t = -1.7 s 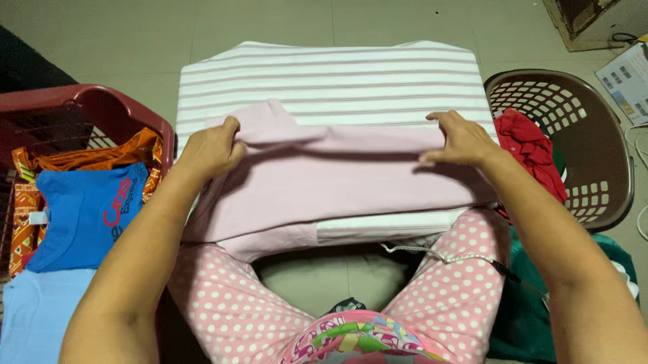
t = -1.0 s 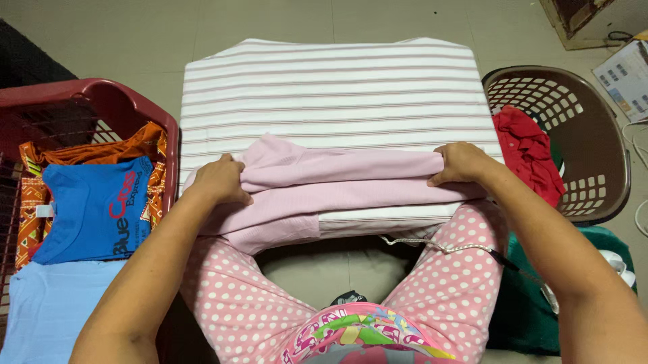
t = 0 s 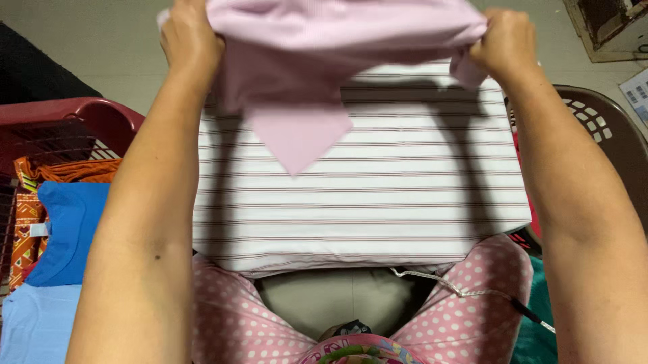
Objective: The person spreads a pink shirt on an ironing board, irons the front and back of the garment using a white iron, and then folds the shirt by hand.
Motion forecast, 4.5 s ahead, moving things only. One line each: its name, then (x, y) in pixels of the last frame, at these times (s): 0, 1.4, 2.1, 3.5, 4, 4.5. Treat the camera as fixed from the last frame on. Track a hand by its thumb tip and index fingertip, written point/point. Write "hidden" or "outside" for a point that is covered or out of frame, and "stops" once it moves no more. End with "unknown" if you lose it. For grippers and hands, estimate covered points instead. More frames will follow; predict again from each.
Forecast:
pink shirt: (329, 51) (345, 167) (354, 182) (348, 145) stops
left hand: (209, 37)/(204, 20) (233, 248)/(247, 219) (237, 100)/(212, 91) (183, 40)/(187, 34) (212, 113)/(184, 87) (230, 126)/(185, 109)
right hand: (478, 36)/(483, 35) (475, 207)/(461, 198) (473, 123)/(478, 107) (508, 34)/(507, 32) (483, 85)/(503, 72) (492, 111)/(505, 113)

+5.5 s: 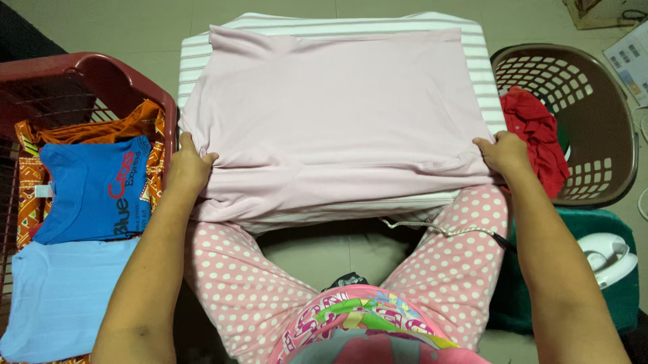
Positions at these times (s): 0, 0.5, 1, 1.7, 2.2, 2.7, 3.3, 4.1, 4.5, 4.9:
white iron: (603, 260) (603, 260) (603, 260) (603, 260) (603, 260) (603, 260) (604, 257) (337, 106) (392, 94) (456, 84)
left hand: (216, 157)/(185, 136) (311, 129)/(306, 106) (252, 116)/(229, 94) (307, 107)/(292, 82) (315, 106)/(294, 81) (400, 161)/(392, 123) (426, 167)/(422, 132) (300, 130)/(277, 105) stops
right hand: (475, 142)/(495, 141) (374, 137)/(383, 111) (445, 105)/(469, 89) (386, 91)/(406, 65) (417, 96)/(443, 74) (565, 175)/(623, 156) (602, 251)/(634, 245) (335, 94)/(331, 81) (398, 77)/(393, 76) (464, 70)/(467, 60)

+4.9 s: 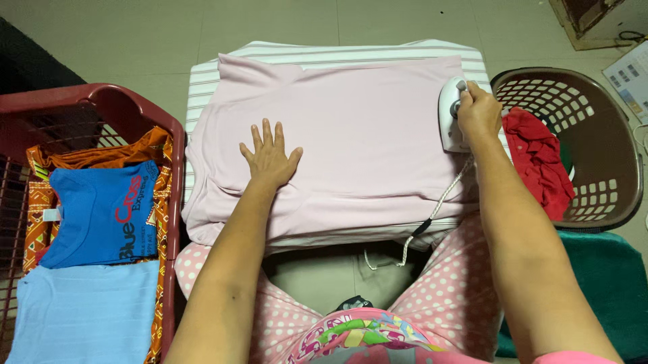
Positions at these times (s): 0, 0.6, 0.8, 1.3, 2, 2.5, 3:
white iron: (456, 114) (315, 125) (377, 100) (468, 89) (323, 108) (463, 87) (333, 125)
left hand: (300, 150)/(277, 123) (284, 143)/(265, 120) (284, 143)/(265, 120) (285, 139)/(266, 115) (285, 140)/(266, 116) (286, 141)/(266, 116) (287, 146)/(264, 121)
right hand: (464, 92)/(467, 81) (313, 118)/(306, 108) (384, 81)/(376, 77) (477, 71)/(477, 65) (323, 98)/(317, 93) (476, 71)/(474, 66) (331, 109)/(328, 105)

